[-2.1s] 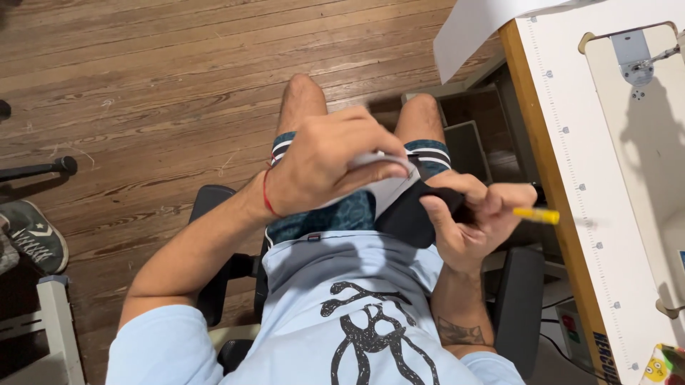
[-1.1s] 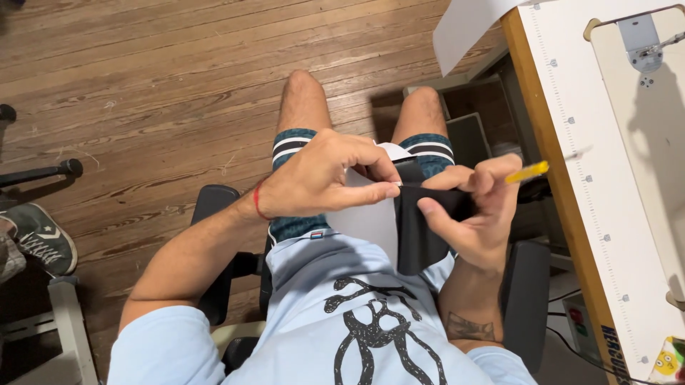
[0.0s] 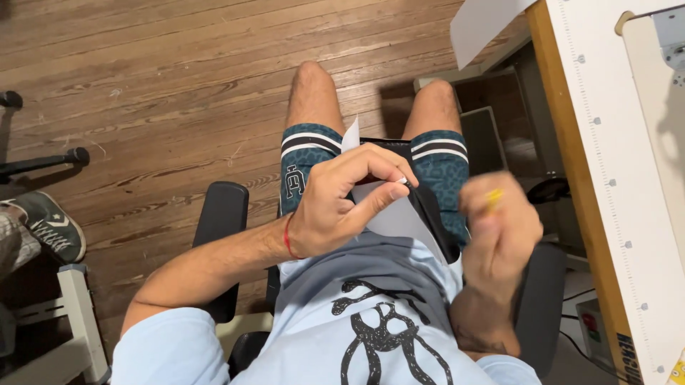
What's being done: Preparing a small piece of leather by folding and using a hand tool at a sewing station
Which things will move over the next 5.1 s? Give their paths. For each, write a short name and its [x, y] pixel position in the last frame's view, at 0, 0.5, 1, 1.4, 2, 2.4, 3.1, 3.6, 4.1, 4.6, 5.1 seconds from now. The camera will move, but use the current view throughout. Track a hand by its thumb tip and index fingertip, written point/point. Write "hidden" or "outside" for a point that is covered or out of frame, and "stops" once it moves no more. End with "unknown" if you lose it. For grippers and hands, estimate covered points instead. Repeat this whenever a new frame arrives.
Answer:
black and light gray stitched leather piece: [411, 214] [400, 205] [400, 206] [399, 206] [393, 212] [387, 180] [403, 196] [397, 222] [388, 227] [396, 217] [393, 197]
yellow-handled seam ripper: [493, 198] [432, 229] [432, 228] [428, 223] [421, 210] [417, 195] [507, 172] [489, 150] [481, 171] [486, 137] [448, 192]
left hand: [403, 184]/[401, 187] [402, 187]/[400, 185] [401, 186]/[400, 184] [400, 186]/[399, 186] [401, 184]/[401, 182] [395, 160]/[392, 156] [399, 174]/[401, 174] [402, 190]/[402, 192] [409, 192]/[387, 195] [404, 184]/[400, 193] [392, 168]/[390, 171]
right hand: [492, 217]/[466, 220] [436, 239]/[442, 254] [435, 238]/[436, 252] [429, 233]/[431, 247] [425, 226]/[423, 243] [429, 210]/[414, 234] [459, 189]/[466, 199] [423, 189]/[457, 187] [414, 186]/[443, 197] [417, 174]/[453, 176] [436, 212]/[430, 215]

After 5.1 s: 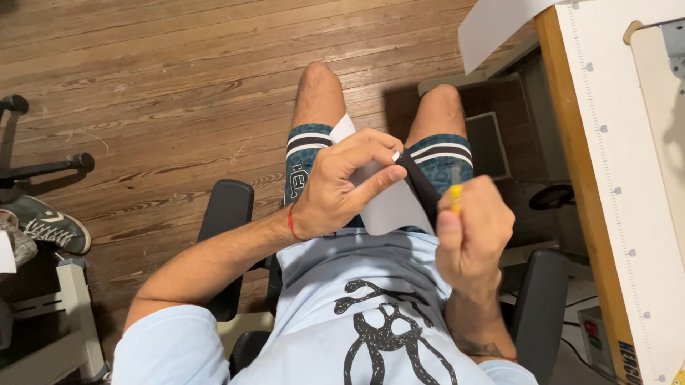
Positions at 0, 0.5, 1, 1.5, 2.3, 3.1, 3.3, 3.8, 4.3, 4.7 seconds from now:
black and light gray stitched leather piece: [401, 198] [403, 196] [400, 195] [397, 195] [392, 187] [403, 211] [398, 215] [381, 210] [360, 209] [322, 231]
yellow-handled seam ripper: [456, 195] [426, 210] [421, 205] [416, 200] [412, 193] [500, 158] [467, 139] [476, 137] [413, 109] [364, 117]
left hand: [401, 169]/[399, 172] [401, 173]/[393, 181] [399, 171]/[393, 182] [400, 174]/[394, 181] [397, 164]/[392, 174] [409, 181]/[404, 187] [405, 185]/[402, 190] [382, 174]/[378, 179] [342, 193]/[353, 173] [293, 219]/[305, 216]
right hand: [444, 214]/[437, 217] [425, 223]/[436, 240] [427, 219]/[426, 234] [422, 215]/[413, 226] [416, 212]/[412, 220] [468, 180]/[460, 186] [411, 187]/[442, 176] [407, 165]/[439, 169] [373, 164]/[388, 134] [329, 155]/[352, 147]

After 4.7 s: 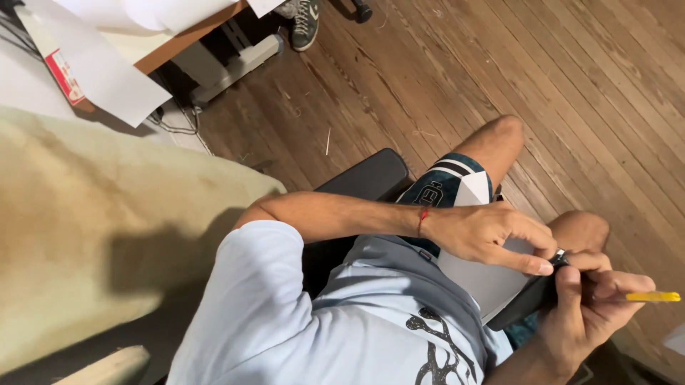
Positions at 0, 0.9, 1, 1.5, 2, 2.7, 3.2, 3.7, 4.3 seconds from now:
black and light gray stitched leather piece: [503, 287] [522, 269] [529, 271] [538, 273] [541, 272] [528, 294] [532, 313] [547, 289] [548, 286]
yellow-handled seam ripper: [655, 296] [580, 288] [576, 285] [547, 290] [547, 281] [654, 298] [662, 314] [550, 318] [539, 313]
left hand: [548, 272]/[529, 272] [560, 251]/[544, 253] [569, 255]/[555, 254] [561, 258]/[540, 257] [570, 260]/[548, 259] [561, 284]/[539, 279] [559, 296]/[539, 299] [564, 273]/[542, 272] [560, 268]/[542, 270]
right hand: [574, 266]/[605, 289] [573, 304]/[539, 311] [570, 297]/[548, 318] [544, 302]/[533, 331] [547, 296]/[527, 313] [610, 310]/[578, 269] [569, 301]/[598, 321] [543, 329]/[532, 348] [535, 326]/[528, 345]

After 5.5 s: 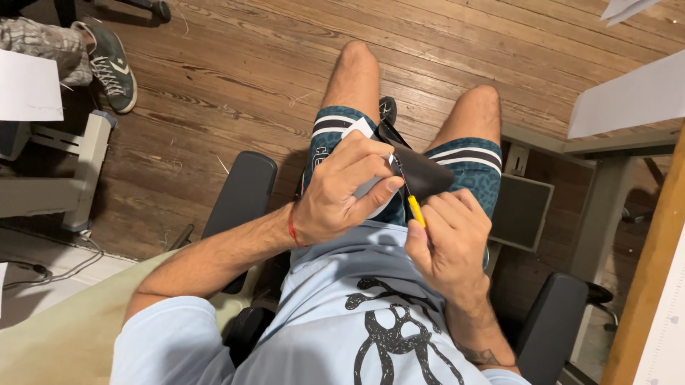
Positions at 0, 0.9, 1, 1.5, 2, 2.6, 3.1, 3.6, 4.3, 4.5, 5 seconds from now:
black and light gray stitched leather piece: [409, 178] [401, 182] [403, 209] [408, 221] [410, 223] [390, 193] [388, 190] [392, 192] [402, 208] [400, 216] [404, 216]
yellow-handled seam ripper: [415, 209] [465, 185] [475, 166] [507, 159] [507, 174] [448, 187] [411, 205] [411, 206] [451, 186] [468, 148] [500, 154]
left hand: [400, 181]/[389, 184] [410, 186]/[404, 195] [410, 188]/[401, 195] [413, 194]/[403, 206] [413, 200]/[405, 208] [387, 165]/[384, 171] [387, 171]/[379, 173] [389, 176]/[382, 180] [406, 195]/[395, 195] [407, 197]/[398, 202] [404, 194]/[392, 204]
right hand: [413, 223]/[422, 237] [455, 207]/[432, 206] [451, 191]/[439, 193] [438, 188]/[469, 194] [430, 193]/[470, 205] [442, 209]/[441, 211] [413, 226]/[425, 233] [413, 225]/[425, 234] [448, 209]/[427, 211] [455, 195]/[430, 178] [427, 189]/[462, 189]

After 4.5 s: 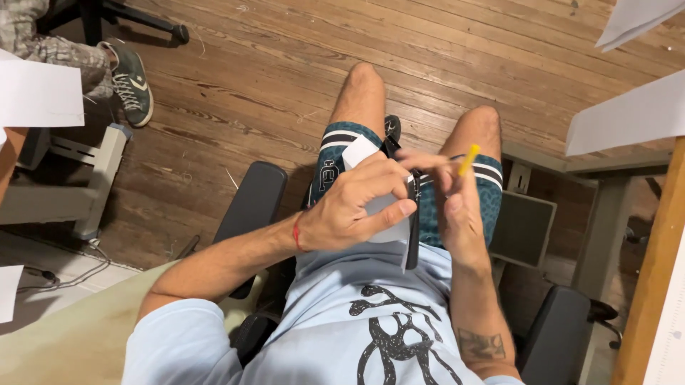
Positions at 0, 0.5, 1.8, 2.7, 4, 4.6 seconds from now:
black and light gray stitched leather piece: [405, 221] [408, 222] [398, 193] [404, 180] [406, 208] [411, 208]
yellow-handled seam ripper: [469, 158] [499, 165] [430, 203] [420, 210] [452, 159] [481, 142]
left hand: [411, 203]/[402, 209] [408, 200]/[397, 211] [399, 177]/[391, 179] [405, 186]/[394, 187] [418, 214]/[404, 219] [405, 197]/[397, 205]
right hand: [456, 202]/[433, 187] [430, 197]/[464, 198] [432, 221]/[438, 233] [424, 224]/[432, 246] [421, 211]/[436, 191] [431, 176]/[461, 175]

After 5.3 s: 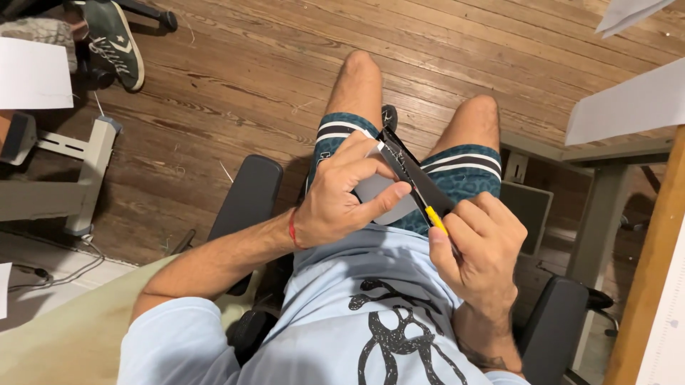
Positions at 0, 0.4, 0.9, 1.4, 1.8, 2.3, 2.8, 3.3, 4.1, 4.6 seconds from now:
black and light gray stitched leather piece: [397, 182] [398, 180] [401, 191] [406, 206] [417, 215] [400, 198] [400, 196] [399, 195] [398, 159] [399, 205]
yellow-handled seam ripper: [435, 217] [431, 214] [458, 191] [469, 154] [499, 151] [483, 177] [432, 215] [427, 208] [428, 200] [450, 150]
left hand: [404, 185]/[396, 182] [405, 185]/[397, 184] [411, 193]/[404, 190] [408, 207]/[393, 208] [415, 214]/[400, 218] [402, 183]/[392, 186] [406, 186]/[392, 183] [408, 187]/[396, 185] [402, 167]/[386, 165] [408, 215]/[393, 211]
right hand: [434, 229]/[448, 247] [434, 227]/[445, 242] [457, 207]/[440, 214] [409, 208]/[453, 189] [437, 204]/[476, 186] [483, 191]/[461, 198] [430, 226]/[451, 250] [433, 222]/[442, 246] [440, 210]/[427, 239] [410, 234]/[428, 180]

